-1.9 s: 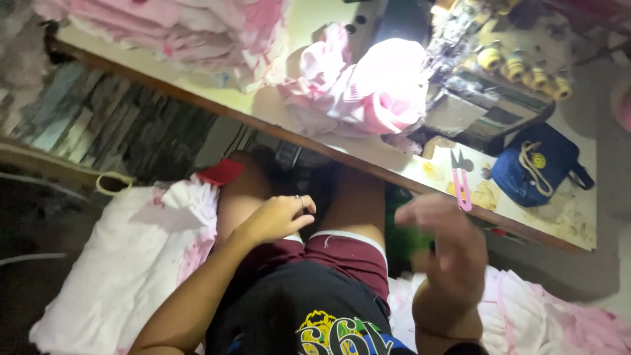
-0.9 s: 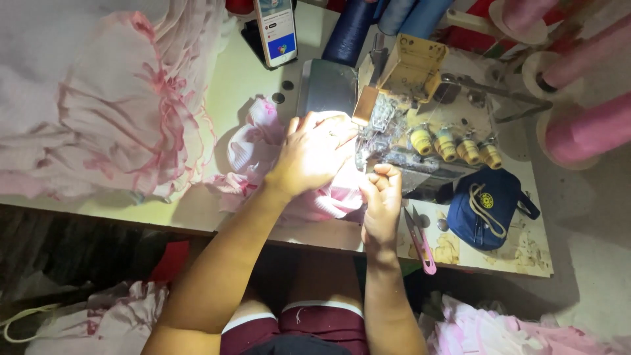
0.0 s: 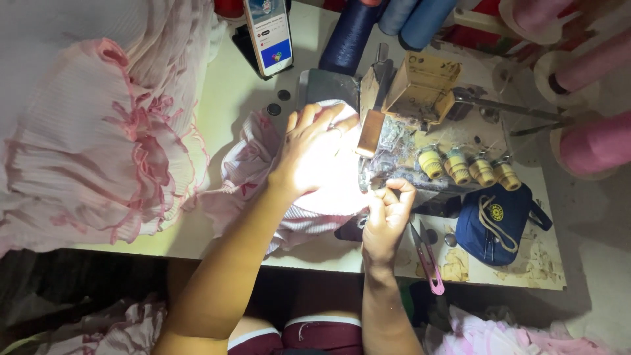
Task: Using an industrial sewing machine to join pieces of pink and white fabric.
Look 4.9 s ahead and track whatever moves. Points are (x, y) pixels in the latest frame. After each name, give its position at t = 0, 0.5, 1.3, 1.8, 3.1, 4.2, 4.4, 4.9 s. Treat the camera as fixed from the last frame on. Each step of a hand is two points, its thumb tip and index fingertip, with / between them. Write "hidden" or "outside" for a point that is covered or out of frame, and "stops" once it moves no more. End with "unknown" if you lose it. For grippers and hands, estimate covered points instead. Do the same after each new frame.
pink and white ribbed garment: (288, 179) (292, 188) (288, 196) (313, 189) (290, 167) (297, 162) (290, 182) (290, 181)
pink thread snips: (427, 258) (430, 253) (380, 228) (365, 268) (380, 253) (372, 226) (369, 241) (359, 270)
left hand: (347, 147)/(354, 123) (320, 207)/(311, 190) (351, 229)/(341, 225) (273, 170)/(315, 135) (350, 177)/(348, 142) (339, 196)/(320, 181) (359, 229)/(348, 220) (357, 201)/(345, 180)
right hand: (375, 194)/(391, 183) (423, 254)/(438, 241) (348, 215)/(369, 190) (356, 238)/(360, 236) (364, 226)/(377, 225) (362, 202)/(364, 196) (350, 225)/(354, 212) (345, 247)/(345, 234)

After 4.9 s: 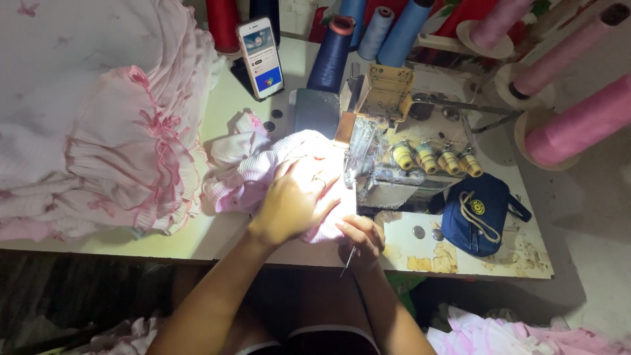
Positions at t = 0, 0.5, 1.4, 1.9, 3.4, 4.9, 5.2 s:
pink thread snips: (349, 258) (348, 234) (348, 229) (352, 223) (335, 242) (358, 221) (362, 221)
left hand: (342, 194)/(330, 177) (335, 176)/(326, 166) (324, 204)/(301, 179) (313, 236)/(294, 196) (281, 213)/(280, 168) (325, 248)/(326, 256) (333, 236)/(333, 244)
right hand: (335, 238)/(335, 227) (336, 209)/(335, 204) (342, 204)/(341, 196) (342, 216)/(348, 194) (324, 223)/(329, 216) (346, 207)/(349, 196) (350, 215)/(371, 192)

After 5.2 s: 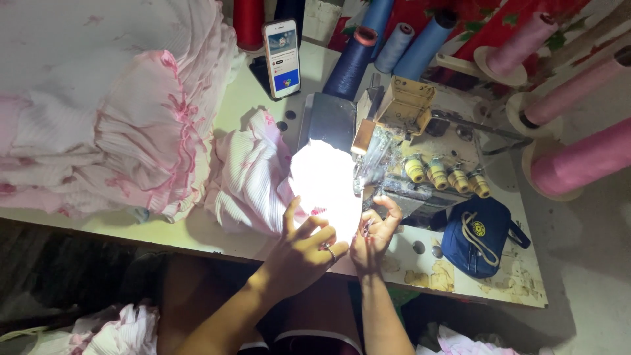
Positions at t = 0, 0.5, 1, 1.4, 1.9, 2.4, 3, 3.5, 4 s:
pink and white ribbed garment: (286, 185) (285, 177) (283, 176) (277, 177) (270, 175) (267, 178) (280, 178) (248, 190) (247, 184)
pink thread snips: (366, 230) (365, 228) (364, 230) (366, 228) (371, 209) (353, 181) (365, 266) (335, 251) (350, 243)
left hand: (338, 241)/(337, 249) (351, 228)/(350, 224) (352, 219)/(355, 209) (350, 195)/(349, 188) (329, 170)/(327, 148) (325, 170)/(322, 157) (254, 35)/(267, 32) (275, 195)/(267, 178) (293, 242)/(295, 235)
right hand: (355, 222)/(377, 202) (350, 217)/(381, 202) (355, 218)/(382, 202) (350, 213)/(375, 215) (354, 223)/(360, 222) (351, 194)/(360, 205) (352, 250)/(343, 262) (320, 244)/(320, 229) (311, 250)/(306, 243)

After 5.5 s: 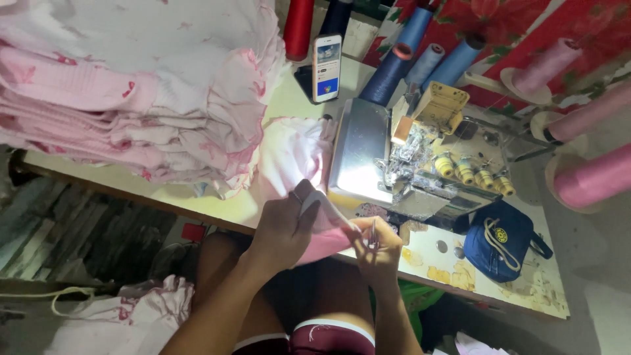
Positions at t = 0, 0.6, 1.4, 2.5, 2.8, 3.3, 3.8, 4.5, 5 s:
pink and white ribbed garment: (304, 187) (333, 187) (323, 185) (326, 179) (330, 176) (333, 169) (328, 167) (326, 161) (326, 157)
pink thread snips: (374, 235) (409, 220) (403, 205) (409, 205) (420, 216) (400, 235) (391, 245) (396, 227) (392, 219)
left hand: (314, 200)/(311, 209) (381, 184)/(362, 136) (382, 168)/(384, 157) (370, 151)/(373, 130) (363, 182)/(360, 179) (343, 227)/(362, 188) (367, 216)/(369, 192) (378, 171)/(373, 154) (371, 171)/(364, 144)
right hand: (348, 224)/(350, 226) (381, 211)/(382, 214) (384, 201)/(395, 196) (392, 195)/(400, 192) (400, 196)/(415, 188) (386, 208)/(387, 211) (383, 218)/(385, 220) (387, 208)/(389, 209) (388, 201)/(387, 196)

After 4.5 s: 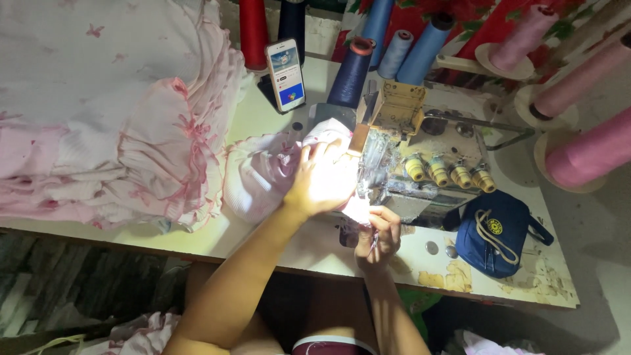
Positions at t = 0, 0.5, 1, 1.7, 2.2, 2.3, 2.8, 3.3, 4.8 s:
pink and white ribbed garment: (294, 177) (293, 173) (295, 184) (290, 181) (289, 185) (289, 185) (293, 188) (291, 189) (297, 193)
left hand: (351, 179)/(344, 162) (342, 182)/(332, 154) (360, 217)/(352, 215) (355, 189)/(349, 181) (345, 202)/(332, 199) (342, 204)/(327, 203) (335, 229)/(322, 219) (332, 229)/(323, 236) (311, 240)/(300, 234)
right hand: (363, 221)/(366, 220) (366, 211)/(364, 205) (353, 228)/(354, 221) (354, 215)/(352, 213) (360, 215)/(358, 207) (360, 215)/(359, 207) (356, 218)/(358, 208) (362, 223)/(356, 212) (363, 221)/(355, 212)

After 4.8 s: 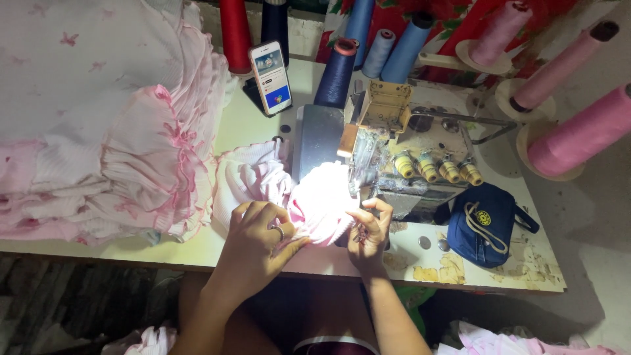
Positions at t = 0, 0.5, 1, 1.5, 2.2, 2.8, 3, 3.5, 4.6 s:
pink and white ribbed garment: (288, 195) (287, 197) (284, 196) (283, 197) (271, 196) (269, 191) (270, 191) (266, 194) (264, 237)
pink thread snips: (361, 236) (360, 234) (361, 233) (366, 243) (360, 230) (364, 229) (363, 208) (345, 180) (363, 264)
left hand: (305, 243)/(294, 237) (326, 259)/(306, 257) (345, 255)/(330, 251) (334, 249)/(334, 220) (348, 199)/(336, 201) (333, 173)/(329, 162) (323, 181)/(316, 166) (326, 173)/(308, 157) (268, 189)/(275, 182)
right hand: (356, 220)/(348, 212) (359, 222)/(348, 211) (353, 227)/(350, 209) (356, 230)/(351, 223) (347, 214)/(352, 206) (353, 217)/(358, 233) (355, 205)/(366, 212) (349, 196)/(361, 209) (342, 251)/(331, 236)

